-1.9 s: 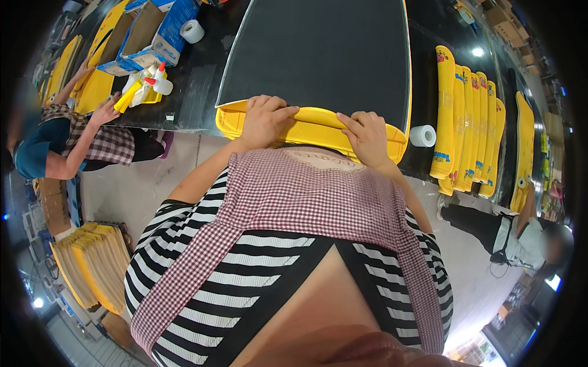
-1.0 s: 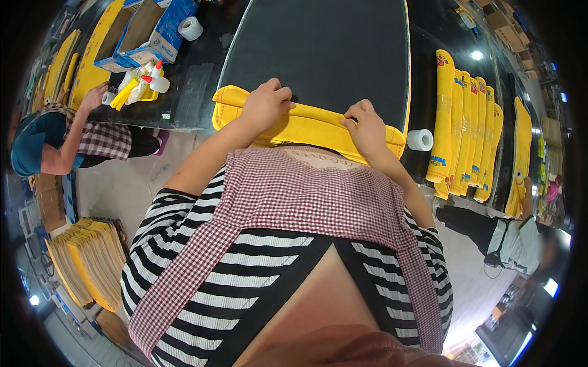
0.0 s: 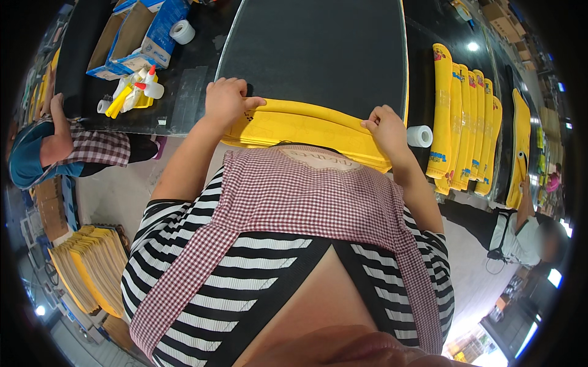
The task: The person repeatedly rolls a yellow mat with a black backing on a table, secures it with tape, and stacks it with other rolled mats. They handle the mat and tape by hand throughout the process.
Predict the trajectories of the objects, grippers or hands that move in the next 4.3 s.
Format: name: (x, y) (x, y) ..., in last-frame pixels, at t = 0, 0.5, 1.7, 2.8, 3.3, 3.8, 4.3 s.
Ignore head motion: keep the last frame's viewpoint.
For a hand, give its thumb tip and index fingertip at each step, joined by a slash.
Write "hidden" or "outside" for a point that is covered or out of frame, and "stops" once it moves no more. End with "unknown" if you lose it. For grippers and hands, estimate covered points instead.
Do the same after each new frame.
yellow mat with black backing: (314, 57) (316, 58) (315, 53) (321, 11) (328, 11) (316, 72) (317, 58)
left hand: (261, 101)/(243, 99) (253, 96)/(243, 94) (273, 107)/(269, 78) (310, 37)/(300, 15) (303, 30)/(298, 15) (285, 127)/(283, 108) (307, 52)/(303, 39)
right hand: (366, 123)/(374, 124) (364, 126)/(370, 124) (349, 129)/(364, 101) (355, 52)/(366, 26) (352, 40)/(364, 37) (346, 141)/(357, 128) (354, 108)/(357, 90)

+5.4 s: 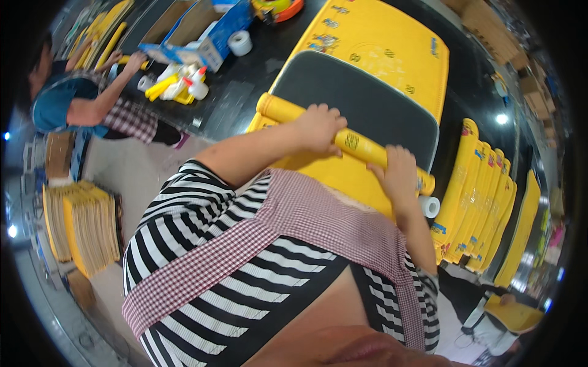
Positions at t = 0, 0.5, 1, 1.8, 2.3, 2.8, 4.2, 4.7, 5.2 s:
yellow mat with black backing: (354, 124) (346, 124) (362, 120) (349, 149) (349, 150) (346, 155) (347, 137) (357, 114) (366, 89)
roll of clear tape: (429, 206) (429, 206) (429, 206) (438, 217) (365, 158) (363, 152) (350, 161) (349, 149) (384, 66)
left hand: (337, 153)/(339, 129) (357, 157)/(368, 135) (359, 136)/(371, 112) (334, 162)/(343, 143) (346, 170)/(367, 128) (363, 145)/(358, 140) (326, 148)/(337, 120) (343, 109)/(349, 94) (352, 95)/(365, 72)
right hand: (370, 165)/(386, 150) (392, 138)/(401, 125) (456, 195)/(459, 192) (442, 210)/(445, 203) (358, 154)/(382, 127) (359, 142)/(383, 117) (352, 146)/(363, 111) (344, 141)/(359, 105) (371, 69)/(379, 61)

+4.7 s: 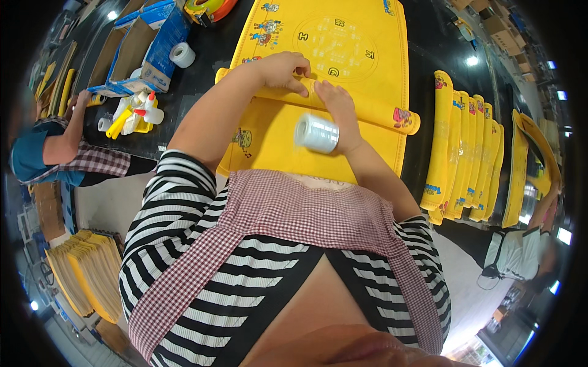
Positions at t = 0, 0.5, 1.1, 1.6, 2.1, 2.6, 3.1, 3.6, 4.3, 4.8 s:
yellow mat with black backing: (318, 95) (323, 65) (320, 112) (325, 61) (327, 41) (383, 106) (483, 151) (476, 159) stops
roll of clear tape: (317, 134) (336, 38) (324, 163) (338, 39) (324, 73) (377, 114) (465, 165) (432, 165) (418, 171) (418, 171)
yellow mat with black backing: (326, 66) (326, 66) (326, 66) (326, 66) (326, 66) (326, 66) (326, 66) (326, 66) (336, 82) (334, 92)
left hand: (302, 93)/(306, 76) (309, 76)/(317, 49) (302, 115)/(303, 93) (311, 79)/(318, 53) (312, 54)/(311, 36) (356, 133)/(361, 97) (254, 162)/(260, 149) (255, 178)/(261, 165) (256, 174)/(264, 162) (271, 123)/(283, 122)
right hand: (311, 126)/(317, 87) (324, 45)/(330, 35) (319, 156)/(319, 131) (326, 47)/(330, 34) (321, 69)/(317, 55) (378, 107)/(370, 95) (468, 164)/(479, 152) (438, 165)/(439, 157) (385, 161)/(397, 151) (307, 163)/(315, 126)

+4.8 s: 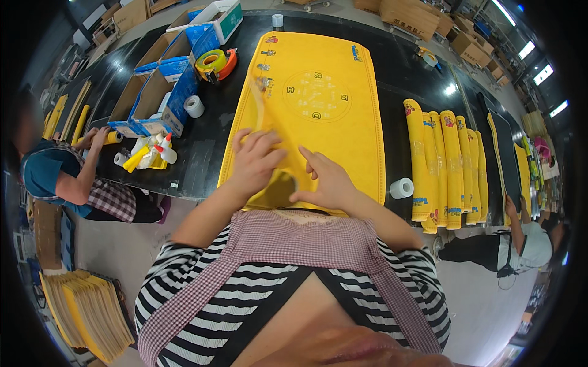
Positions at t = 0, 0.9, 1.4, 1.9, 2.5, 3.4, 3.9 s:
yellow mat with black backing: (312, 119) (300, 116) (338, 14) (296, 104) (306, 115) (304, 122) (308, 120)
left hand: (270, 155)/(279, 151) (319, 189)/(325, 189) (233, 2)/outside (258, 178)/(265, 171) (248, 192)/(256, 185) (258, 202)/(253, 198) (269, 158)/(277, 146)
right hand: (301, 186)/(305, 156) (229, 146)/(232, 144) (404, 42)/(404, 34) (378, 157)/(375, 156) (378, 175)/(383, 174) (374, 198)/(374, 187) (359, 174)/(364, 155)

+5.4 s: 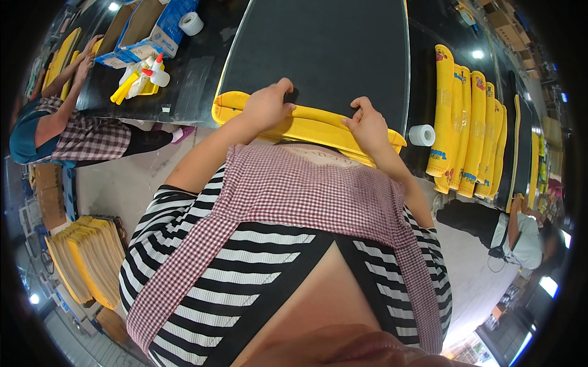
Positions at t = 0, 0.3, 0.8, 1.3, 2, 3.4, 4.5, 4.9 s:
yellow mat with black backing: (319, 60) (320, 60) (318, 55) (320, 55) (321, 53) (324, 15) (313, 57) (318, 34)
left hand: (290, 105)/(288, 101) (280, 113)/(287, 107) (274, 101)/(274, 98) (270, 101)/(252, 98) (262, 107)/(258, 99) (302, 32)/(298, 24) (297, 109)/(284, 78) (316, 31)/(312, 21)
right hand: (346, 120)/(351, 109) (352, 129)/(347, 120) (365, 130)/(355, 115) (369, 127)/(375, 127) (376, 132)/(374, 123) (363, 81)/(374, 62) (354, 130)/(359, 101) (338, 89)/(345, 61)

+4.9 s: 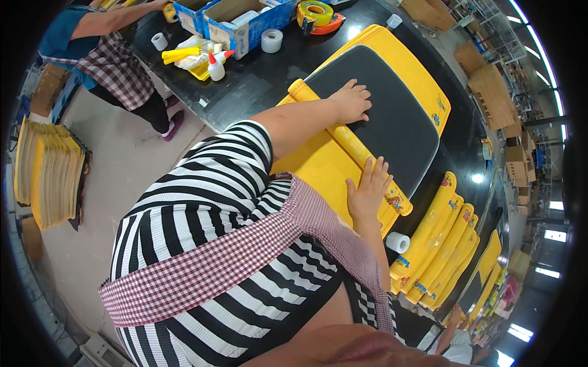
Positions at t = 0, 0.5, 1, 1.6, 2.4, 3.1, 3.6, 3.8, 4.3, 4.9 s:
roll of clear tape: (398, 242) (398, 242) (398, 242) (398, 242) (398, 242) (398, 242) (398, 242) (398, 242) (398, 242) (420, 240)
yellow mat with black backing: (366, 124) (381, 117) (360, 147) (357, 142) (352, 157) (359, 145) (367, 143) (352, 162) (346, 172) (344, 170)
left hand: (366, 120)/(367, 109) (368, 133)/(384, 115) (340, 167)/(351, 143) (345, 166)/(362, 157) (294, 105)/(292, 93) (337, 121)/(343, 113) (350, 147)/(369, 132) (338, 166)/(359, 150) (327, 174)/(350, 158) (329, 176)/(350, 159)
right hand: (352, 177)/(372, 158) (383, 134)/(396, 127) (355, 174)/(369, 158) (384, 148)/(395, 142) (395, 221)/(400, 215) (366, 172)/(381, 158) (376, 169)/(391, 156) (364, 192)/(378, 174) (410, 225)/(418, 217) (418, 234)/(420, 231)

